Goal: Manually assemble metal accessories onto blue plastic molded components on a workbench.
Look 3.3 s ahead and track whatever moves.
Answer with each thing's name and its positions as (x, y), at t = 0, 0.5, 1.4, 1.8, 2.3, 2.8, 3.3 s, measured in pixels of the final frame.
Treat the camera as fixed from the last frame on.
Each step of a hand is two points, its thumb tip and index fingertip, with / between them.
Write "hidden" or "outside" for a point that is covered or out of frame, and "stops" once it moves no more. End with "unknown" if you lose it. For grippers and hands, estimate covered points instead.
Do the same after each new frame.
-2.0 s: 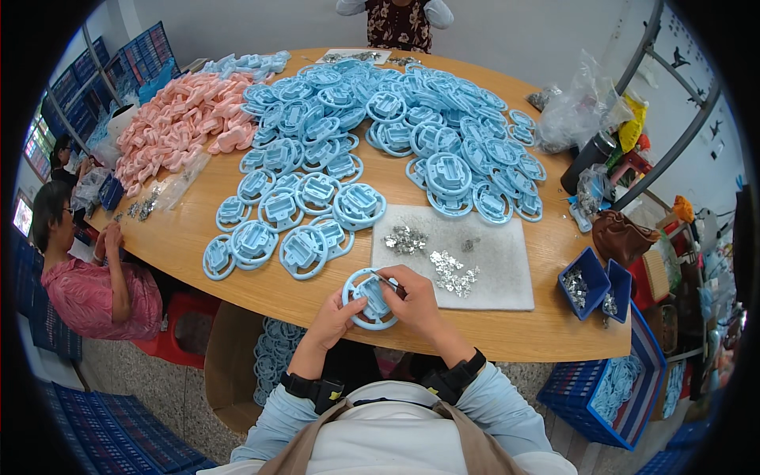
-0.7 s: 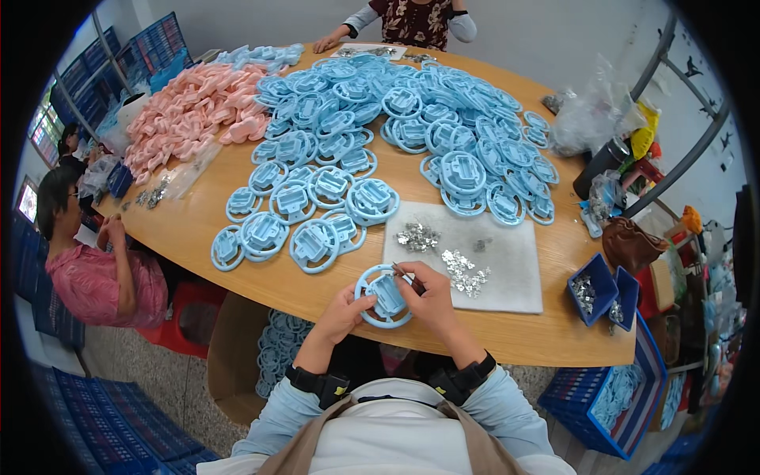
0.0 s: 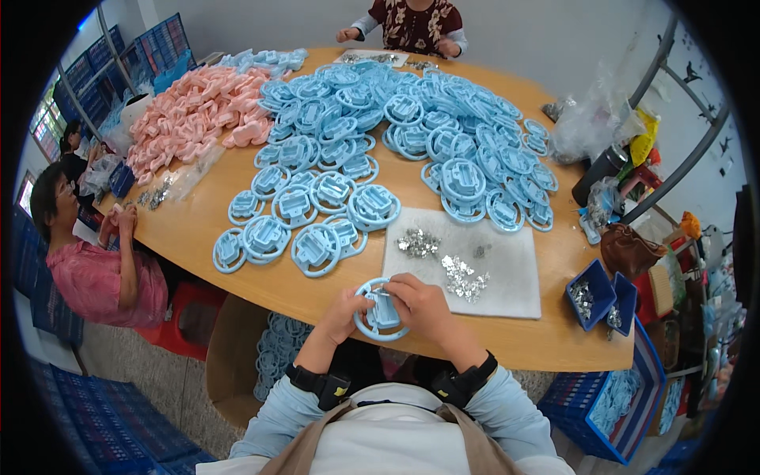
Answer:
thin metal hand tool: (385, 292) (392, 295) (413, 291) (413, 281) (412, 281) hidden hidden
left hand: (371, 299)/(380, 292) (373, 301)/(382, 294) (385, 290)/(387, 286) (388, 289)/(392, 282) (387, 297)/(392, 285) (384, 291)/(388, 283) (384, 290)/(388, 281)
right hand: (393, 298)/(386, 288) (394, 300)/(390, 288) (397, 294)/(401, 275) (397, 287)/(399, 270) (397, 286)/(398, 271) (404, 292)/(402, 270) (402, 305)/(394, 292)

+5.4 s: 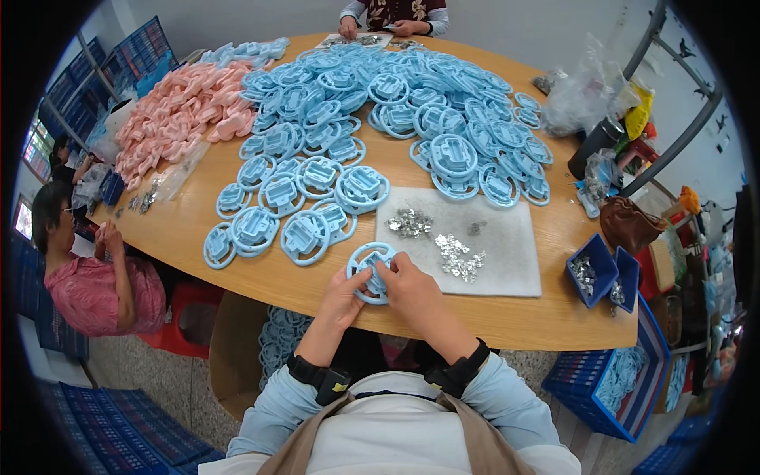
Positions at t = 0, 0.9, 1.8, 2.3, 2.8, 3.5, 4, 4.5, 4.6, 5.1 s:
light blue round plastic component: (374, 272) (372, 268) (389, 274) stops
left hand: (367, 269)/(369, 261) (354, 260)/(364, 255) (378, 269)/(385, 264) (379, 265)/(386, 260) (380, 267)/(386, 260) stops
right hand: (391, 285)/(383, 265) (388, 277)/(391, 254) (464, 254)/(467, 252) (405, 260)/(407, 256) (401, 263)/(404, 258) (402, 278)/(400, 261) stops

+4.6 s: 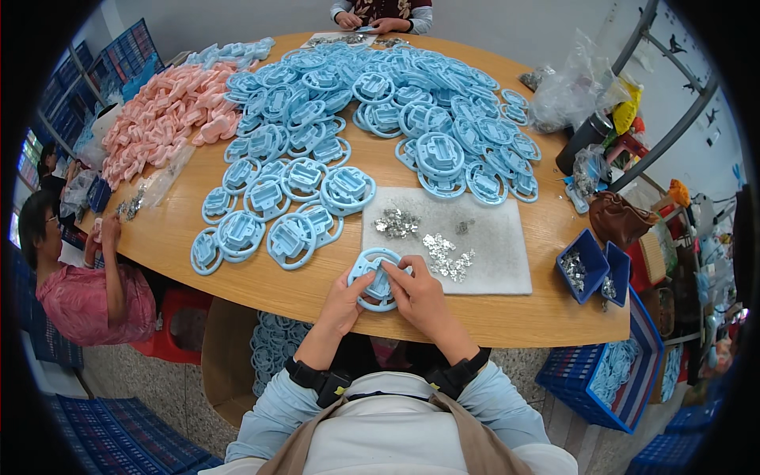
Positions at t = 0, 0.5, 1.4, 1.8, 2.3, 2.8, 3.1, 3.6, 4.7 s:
light blue round plastic component: (379, 279) (379, 280) (380, 280) (381, 279) (380, 279) (379, 280) (379, 280) (384, 281) (369, 296)
thin metal hand tool: hidden hidden hidden hidden hidden hidden hidden (419, 270) (402, 282)
right hand: (394, 281)/(386, 264) (396, 280)/(388, 263) (399, 285)/(389, 262) (403, 288)/(391, 265) (402, 289)/(393, 269) (402, 289)/(393, 266) (393, 291)/(391, 267) (410, 275)/(407, 256) (397, 289)/(392, 273)

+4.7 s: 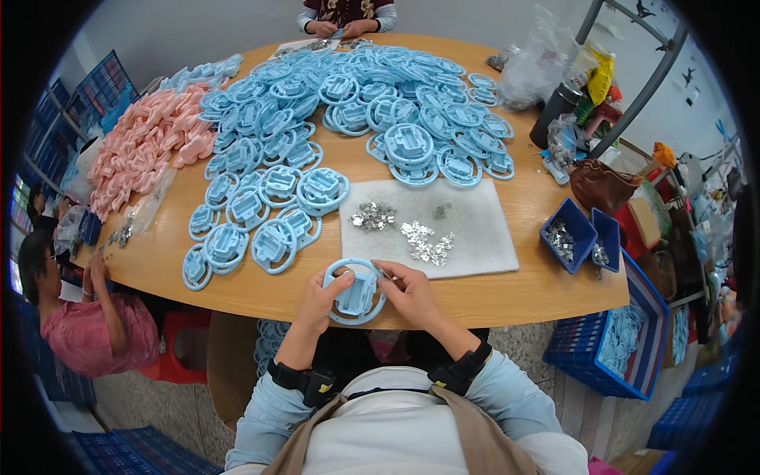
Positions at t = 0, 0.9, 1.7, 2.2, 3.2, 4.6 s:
thin metal hand tool: (385, 273) (450, 209) (451, 211) (393, 245) (364, 262) (371, 272)
right hand: (381, 281)/(374, 266) (453, 209)/(448, 202) (455, 213)/(454, 209) (397, 248)/(394, 241) (366, 276)/(364, 267) (369, 281)/(368, 271)

